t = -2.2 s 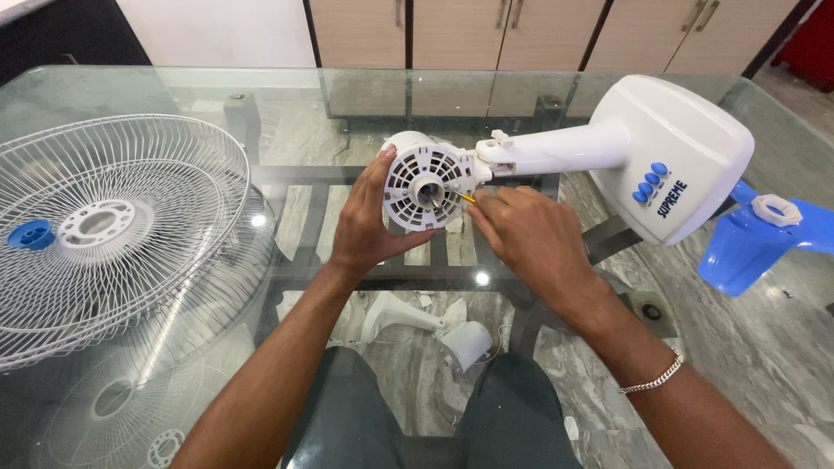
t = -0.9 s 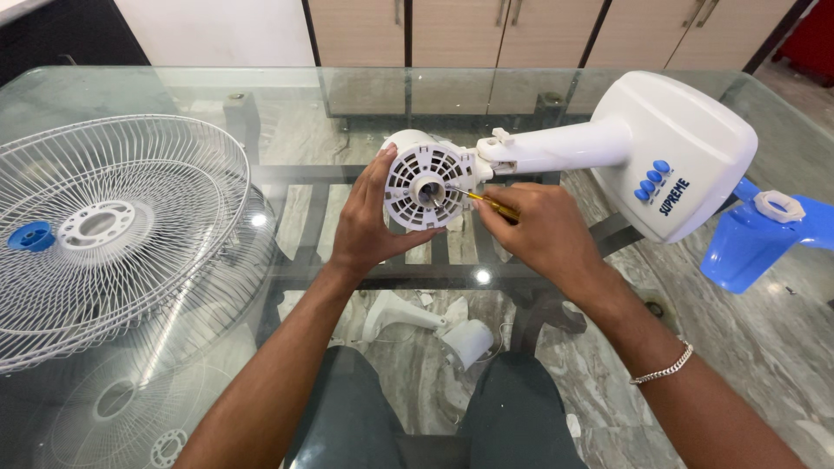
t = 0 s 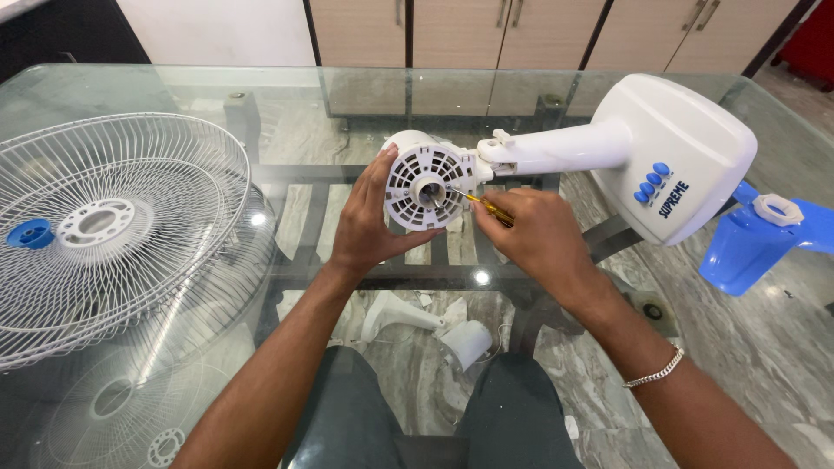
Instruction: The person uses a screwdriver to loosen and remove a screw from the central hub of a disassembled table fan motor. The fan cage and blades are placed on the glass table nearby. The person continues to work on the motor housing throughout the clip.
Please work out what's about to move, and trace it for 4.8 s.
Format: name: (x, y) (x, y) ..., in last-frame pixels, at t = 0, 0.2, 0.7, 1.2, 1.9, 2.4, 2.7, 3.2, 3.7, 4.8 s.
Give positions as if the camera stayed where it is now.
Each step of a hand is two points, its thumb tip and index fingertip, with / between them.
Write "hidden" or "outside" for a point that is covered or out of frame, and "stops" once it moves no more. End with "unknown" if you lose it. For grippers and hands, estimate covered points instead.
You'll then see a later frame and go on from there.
yellow-handled screwdriver: (481, 203) (473, 200) (468, 190) (484, 203) (471, 202) (459, 193) (471, 190) (491, 185) (486, 193) (477, 193)
right hand: (475, 208)/(481, 192) (470, 212)/(480, 206) (474, 208)/(483, 189) (474, 203)/(481, 197) (467, 210)/(484, 217) (487, 214)/(482, 198) (478, 209)/(483, 192) (493, 189)/(498, 184) (484, 195)/(490, 190) (479, 208)/(490, 197)

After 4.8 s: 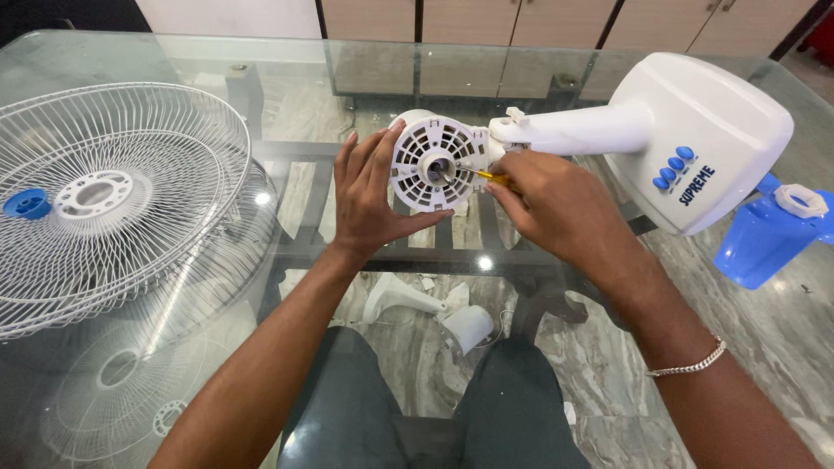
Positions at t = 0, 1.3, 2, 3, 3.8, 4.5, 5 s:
right hand: (489, 192)/(501, 180) (495, 178)/(494, 199) (483, 185)/(492, 185) (495, 178)/(495, 200) (480, 191)/(494, 182) (492, 188)/(501, 175) (481, 193)/(494, 179)

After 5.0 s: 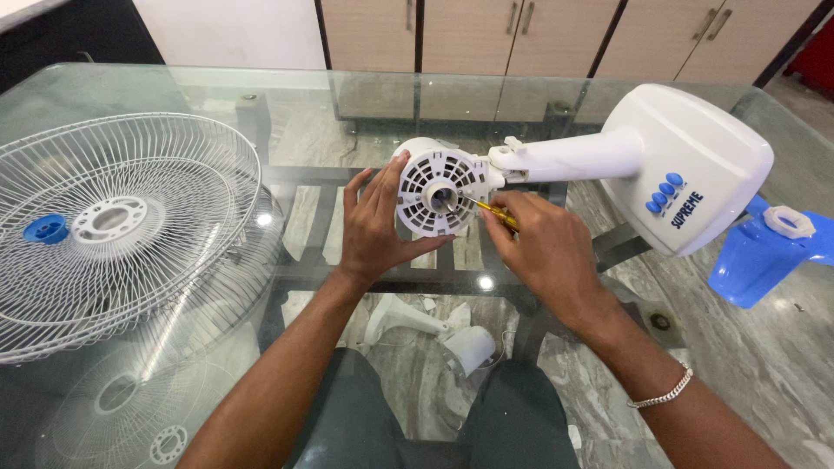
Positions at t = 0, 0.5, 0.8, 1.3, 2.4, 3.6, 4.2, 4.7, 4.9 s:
right hand: (483, 220)/(496, 206) (509, 229)/(496, 214) (489, 217)/(497, 202) (489, 219)/(493, 216) (478, 219)/(493, 219) (489, 210)/(486, 229) (492, 211)/(486, 230) (471, 216)/(490, 219) (472, 219)/(488, 222)

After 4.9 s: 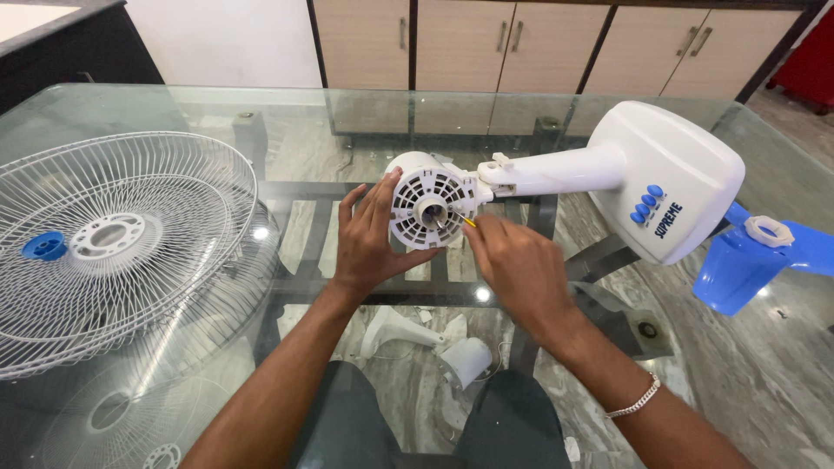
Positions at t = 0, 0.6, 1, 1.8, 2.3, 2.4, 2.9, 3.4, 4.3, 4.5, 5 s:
right hand: (464, 232)/(479, 234) (479, 222)/(487, 219) (488, 215)/(484, 231) (482, 222)/(483, 238) (482, 225)/(483, 238) (479, 226)/(483, 235) (473, 234)/(486, 222) (480, 232)/(489, 220) (484, 223)/(477, 246) (482, 226)/(484, 232) (477, 230)/(490, 230)

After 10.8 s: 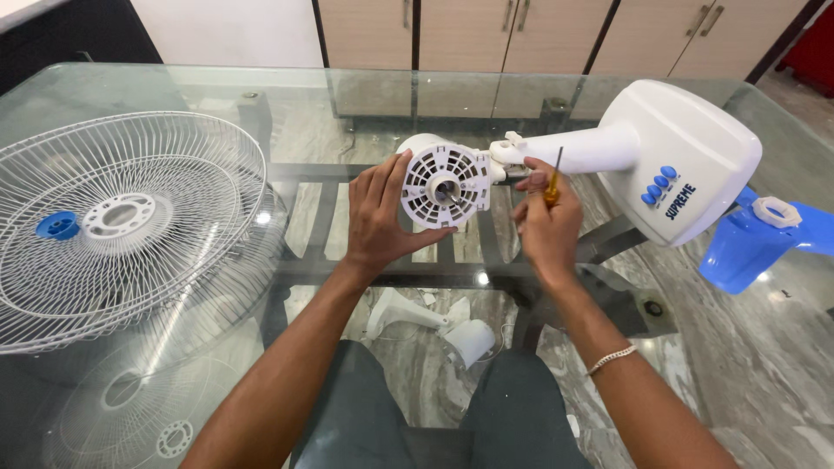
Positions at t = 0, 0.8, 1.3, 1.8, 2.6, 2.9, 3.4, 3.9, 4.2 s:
yellow-handled screwdriver: (553, 184) (505, 206) (509, 207) (514, 187) (505, 181) (508, 182) (509, 185) (492, 187) (489, 196)
left hand: (450, 228)/(408, 157) (455, 241)/(422, 153) (456, 202)/(437, 137) (461, 192)/(420, 129) (453, 196)/(412, 141) stops
right hand: (533, 171)/(523, 159) (470, 205)/(489, 159) (477, 205)/(492, 162) (502, 192)/(529, 174) (503, 186)/(503, 165) (500, 184)/(508, 169) (500, 190)/(509, 180) (487, 196)/(500, 186) (482, 203)/(495, 195)

